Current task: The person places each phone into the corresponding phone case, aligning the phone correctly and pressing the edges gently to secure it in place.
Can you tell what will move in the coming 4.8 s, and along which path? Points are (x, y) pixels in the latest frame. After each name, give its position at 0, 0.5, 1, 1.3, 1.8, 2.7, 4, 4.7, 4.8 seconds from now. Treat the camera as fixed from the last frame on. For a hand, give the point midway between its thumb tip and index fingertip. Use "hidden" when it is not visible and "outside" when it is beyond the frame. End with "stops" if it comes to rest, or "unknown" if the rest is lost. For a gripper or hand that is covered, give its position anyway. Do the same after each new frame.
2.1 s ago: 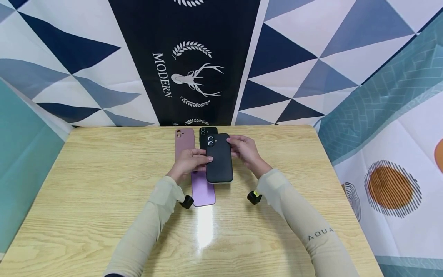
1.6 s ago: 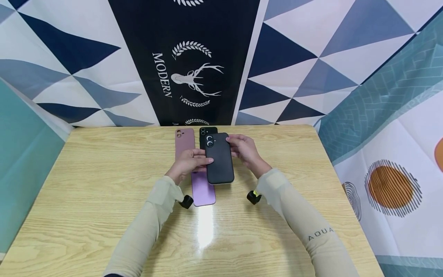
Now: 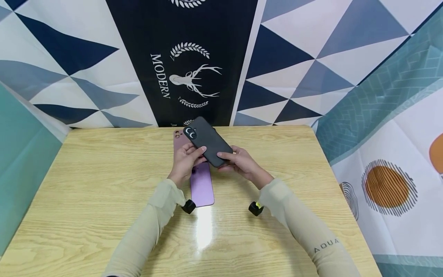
phone in black case: (208, 142) (201, 136) (200, 137) (200, 139) (203, 140) (201, 138) (201, 137) (204, 145) (204, 147)
left hand: (210, 145) (205, 142) (204, 141) (200, 140) (187, 139) (186, 138) (209, 147) (200, 152) (201, 151)
right hand: (226, 153) (221, 146) (221, 145) (222, 146) (225, 145) (224, 151) (220, 149) (229, 138) (229, 137)

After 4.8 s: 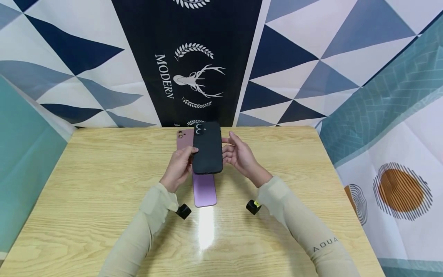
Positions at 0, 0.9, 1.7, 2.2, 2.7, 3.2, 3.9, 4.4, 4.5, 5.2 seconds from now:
phone in black case: (208, 147) (209, 151) (211, 140) (206, 139) (206, 138) (206, 138) (208, 137) (213, 139) (213, 139) (219, 138)
left hand: (204, 151) (204, 145) (209, 148) (201, 145) (199, 143) (198, 144) (200, 144) (204, 146) (204, 145) (208, 147)
right hand: (232, 137) (235, 136) (239, 133) (241, 142) (241, 142) (241, 140) (232, 145) (224, 152) (224, 152) (217, 153)

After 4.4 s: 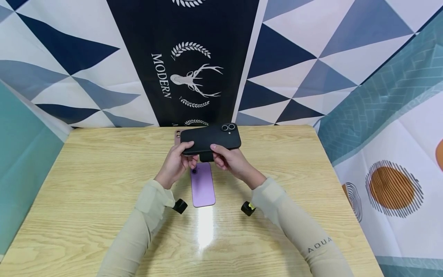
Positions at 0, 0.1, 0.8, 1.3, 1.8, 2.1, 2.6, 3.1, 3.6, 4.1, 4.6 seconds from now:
phone in black case: (210, 139) (211, 139) (216, 138) (220, 137) (220, 137) (220, 136) (214, 131) (212, 136) (215, 147) (219, 147) (227, 148)
left hand: (201, 146) (201, 145) (206, 147) (203, 149) (205, 149) (206, 152) (205, 150) (204, 152) (208, 155) (216, 157) (224, 157)
right hand: (222, 152) (221, 152) (214, 153) (218, 150) (219, 150) (219, 150) (218, 140) (226, 138) (228, 147) (237, 149) (244, 148)

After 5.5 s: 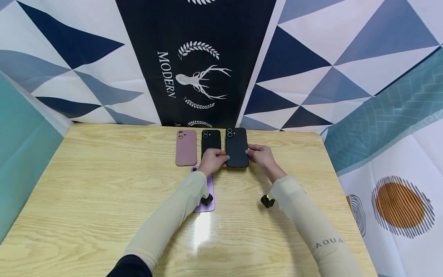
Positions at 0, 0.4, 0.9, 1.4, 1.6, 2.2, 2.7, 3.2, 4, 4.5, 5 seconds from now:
left hand: (235, 156) (234, 156) (234, 154) (233, 152) (234, 153) (235, 154) (237, 152) (237, 152) (220, 151) (205, 150) (186, 147)
right hand: (254, 147) (253, 147) (252, 147) (251, 148) (251, 149) (251, 149) (251, 149) (251, 150) (248, 153) (238, 161) (227, 166)

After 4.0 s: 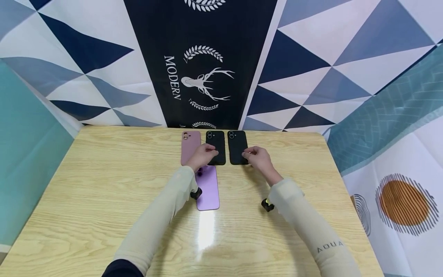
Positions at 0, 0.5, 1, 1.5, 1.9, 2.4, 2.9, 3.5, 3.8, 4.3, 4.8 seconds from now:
pink phone case: (190, 145) (190, 145) (190, 145) (190, 145) (191, 147) (192, 148) (191, 147) (190, 147) (188, 148) (184, 149) (182, 149)
left hand: (224, 150) (210, 149) (191, 148) (188, 150) (190, 150) (194, 153) (192, 152) (191, 153) (187, 151) (183, 152) (181, 154)
right hand: (251, 153) (241, 160) (231, 165) (224, 169) (219, 170) (217, 173) (216, 175) (218, 174) (220, 173) (223, 169) (228, 164)

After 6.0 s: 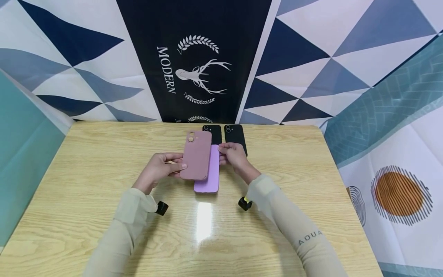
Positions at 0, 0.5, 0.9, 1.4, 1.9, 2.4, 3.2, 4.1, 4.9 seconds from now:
pink phone case: (196, 155) (200, 159) (201, 159) (201, 160) (202, 160) (204, 159) (204, 157) (203, 161) (203, 162)
left hand: (193, 161) (196, 165) (196, 165) (198, 166) (198, 167) (201, 166) stops
right hand: (225, 148) (225, 144) (225, 143) (225, 142) (225, 140) (226, 139) (223, 139) (219, 141) (215, 140)

